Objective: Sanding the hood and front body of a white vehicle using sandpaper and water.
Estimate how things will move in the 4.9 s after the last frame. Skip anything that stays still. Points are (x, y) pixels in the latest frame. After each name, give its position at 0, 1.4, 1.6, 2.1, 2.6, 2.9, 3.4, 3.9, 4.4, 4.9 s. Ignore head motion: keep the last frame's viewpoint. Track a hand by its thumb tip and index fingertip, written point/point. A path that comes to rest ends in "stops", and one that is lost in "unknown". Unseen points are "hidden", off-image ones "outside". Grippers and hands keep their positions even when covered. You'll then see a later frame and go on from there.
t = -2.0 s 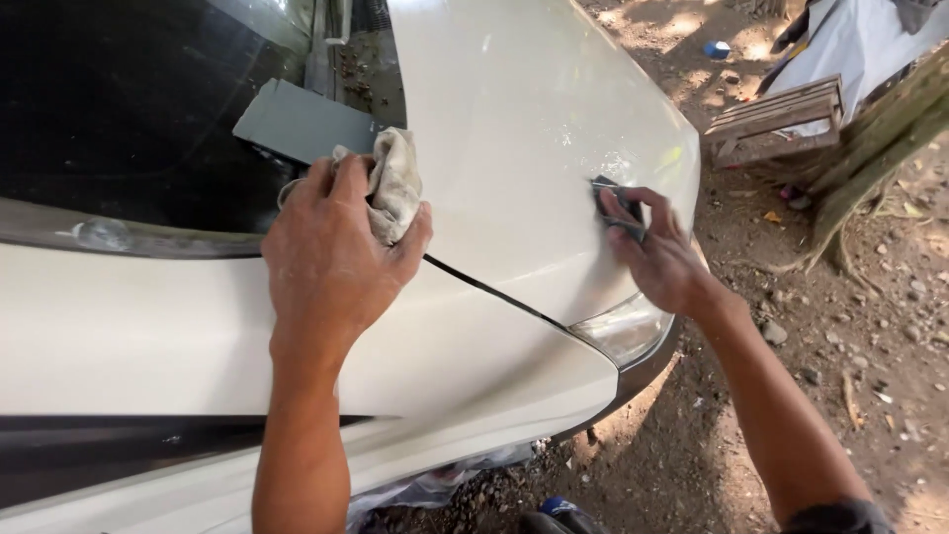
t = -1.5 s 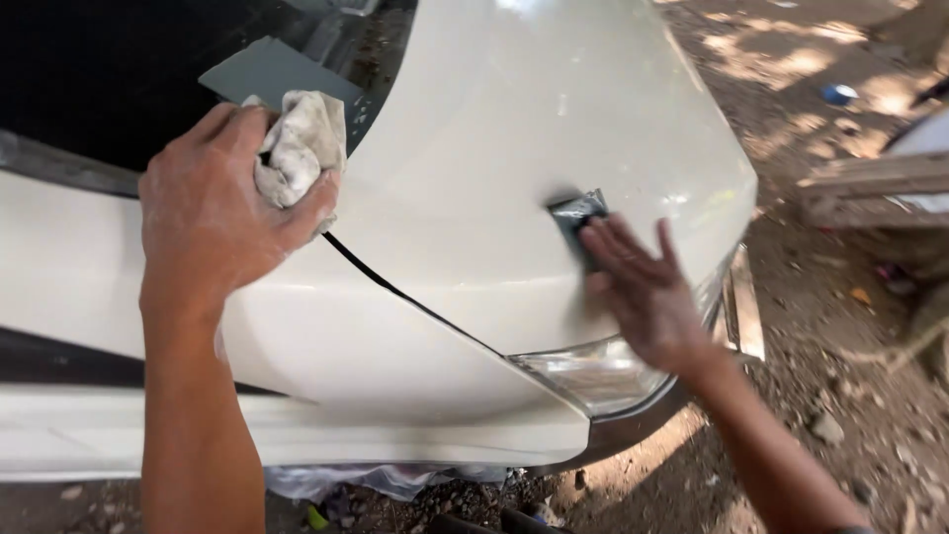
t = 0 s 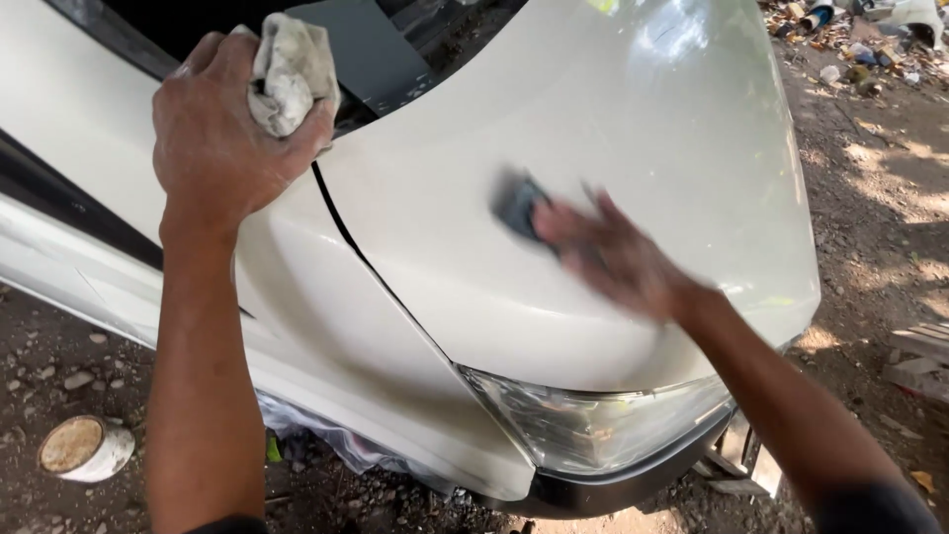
small dark folded sandpaper: (525, 209) (415, 187) (390, 131) (396, 215) (443, 249) (473, 123) (490, 108) (516, 115) (472, 124) (432, 217)
dirty white rag: (291, 77) (312, 95) (308, 78) (308, 88) (315, 90) (315, 92) (316, 87) (324, 96) (322, 84) (330, 87)
left hand: (318, 117)/(256, 68) (340, 138)/(282, 77) (344, 140)/(284, 81) (341, 127)/(278, 73) (344, 136)/(283, 71) (345, 144)/(284, 78) (345, 142)/(285, 82) (350, 146)/(289, 79) (352, 148)/(293, 88) (360, 142)/(299, 76)
right hand: (557, 266)/(529, 229) (435, 249)/(432, 197) (405, 212)/(409, 158) (411, 272)/(411, 202) (461, 303)/(456, 239) (489, 179)/(483, 140) (506, 164)/(501, 133) (523, 175)/(524, 135) (485, 201)/(489, 154) (445, 283)/(450, 215)

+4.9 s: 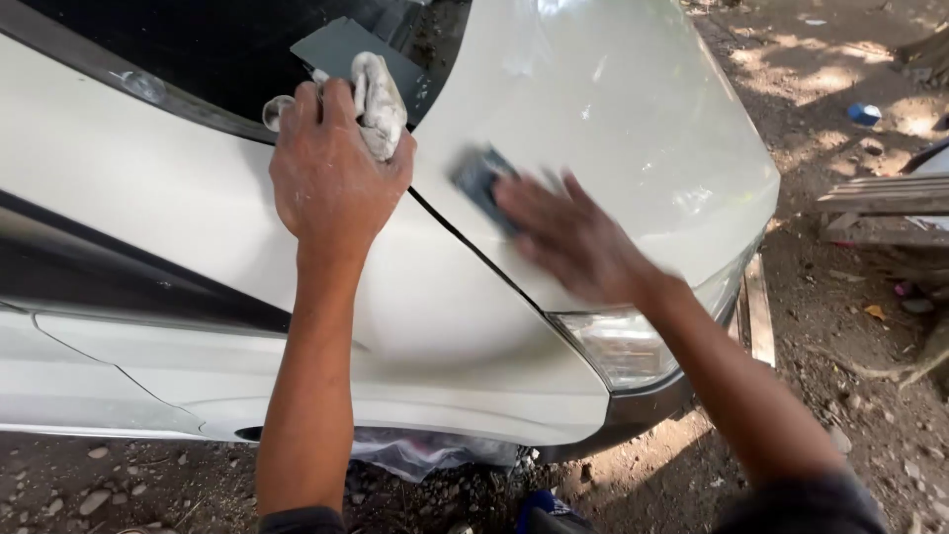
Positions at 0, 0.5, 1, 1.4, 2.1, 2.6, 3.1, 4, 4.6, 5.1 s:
small dark folded sandpaper: (488, 187) (546, 216) (561, 184) (542, 146) (783, 301) (772, 315) (762, 330) (779, 326) (813, 412) (829, 380)
dirty white rag: (374, 105) (377, 103) (386, 130) (382, 101) (456, 102) (651, 151) (551, 150) (665, 175) (525, 118) (662, 161)
left hand: (405, 146)/(349, 103) (403, 139)/(348, 103) (410, 138)/(357, 97) (406, 123)/(355, 104) (522, 98)/(492, 104) (683, 168)/(658, 183) (601, 191)/(545, 148) (690, 199)/(686, 183) (561, 79)/(518, 102) (705, 169)/(690, 153)
right hand: (519, 234)/(498, 182) (568, 262)/(542, 213) (593, 210)/(563, 175) (578, 187)/(550, 154) (827, 306)/(795, 301) unknown

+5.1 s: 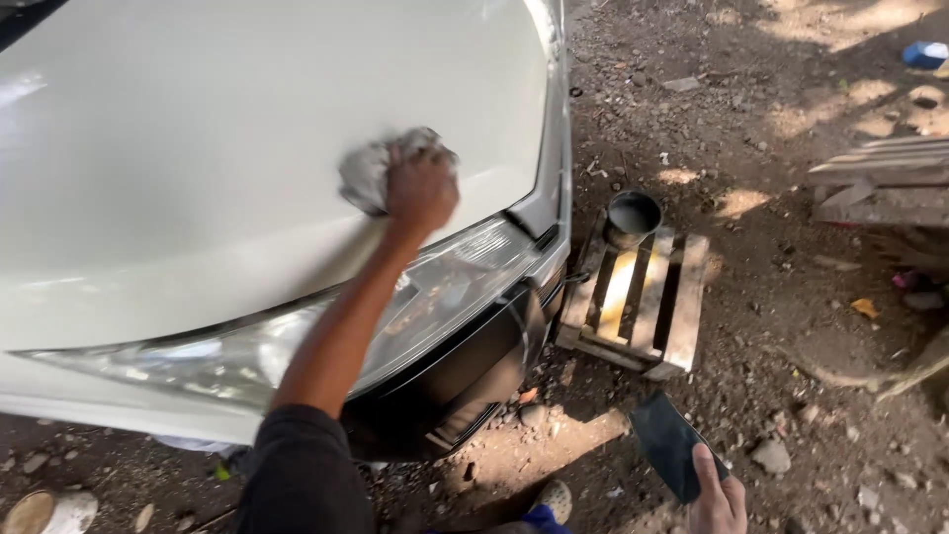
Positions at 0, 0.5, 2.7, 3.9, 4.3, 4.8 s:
small dark folded sandpaper: (676, 446) (700, 379) (674, 325) (517, 418) (499, 421) (513, 418)
dirty white rag: (385, 169) (398, 225) (416, 119) (43, 222) outside (293, 310)
left hand: (452, 175)/(442, 155) (429, 256)/(448, 229) (451, 144)/(434, 151) (75, 275)/(87, 270) (39, 280)/(65, 271) (327, 338)/(337, 329)
right hand: (707, 453)/(696, 476) (734, 383)/(727, 398) (696, 337)/(688, 336) (540, 417)/(543, 447) (516, 422)/(524, 436) (533, 417)/(539, 447)

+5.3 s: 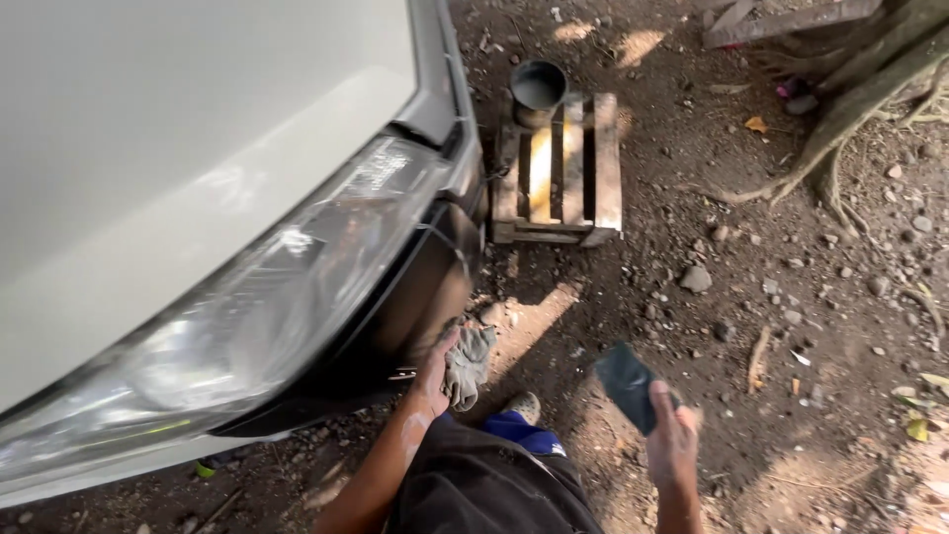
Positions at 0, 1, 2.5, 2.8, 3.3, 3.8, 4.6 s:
small dark folded sandpaper: (633, 387) (731, 96) (470, 104) (464, 110) (443, 139) hidden hidden
dirty white rag: (469, 363) (564, 190) (551, 135) (538, 109) (467, 174) (451, 198) (459, 133)
left hand: (456, 327)/(471, 330) (545, 173)/(558, 187) (551, 139)/(554, 157) (534, 123)/(532, 139) (455, 173)/(468, 196) (458, 190)/(458, 198) (452, 138)/(450, 155)
right hand: (652, 400)/(650, 402) (745, 108)/(728, 120) (476, 119)/(464, 125) (470, 126)/(459, 132) (445, 156)/(438, 159) (450, 186)/(445, 193) (436, 140)/(450, 150)

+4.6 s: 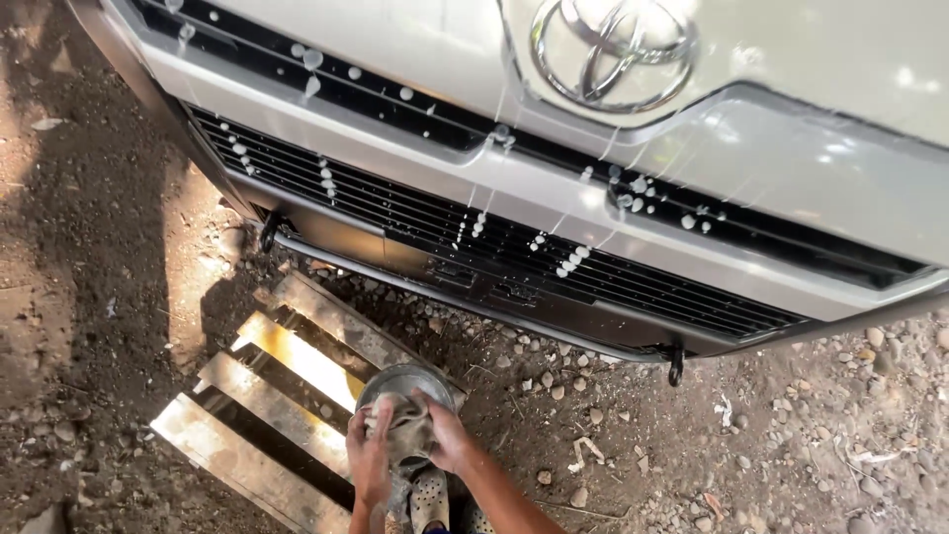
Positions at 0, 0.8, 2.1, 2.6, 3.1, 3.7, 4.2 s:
small dark folded sandpaper: hidden hidden (593, 453) (825, 421) outside hidden hidden
dirty white rag: (405, 433) (399, 437) (413, 497) (410, 459) (408, 423) (432, 419) (395, 425)
left hand: (380, 406)/(386, 398) (380, 418)/(369, 431) (383, 478)/(384, 480) unknown
right hand: (417, 391)/(398, 406) (443, 385)/(440, 379) (596, 460)/(597, 446) (837, 427)/(809, 403) outside (424, 411)/(404, 414) (378, 453)/(387, 443)

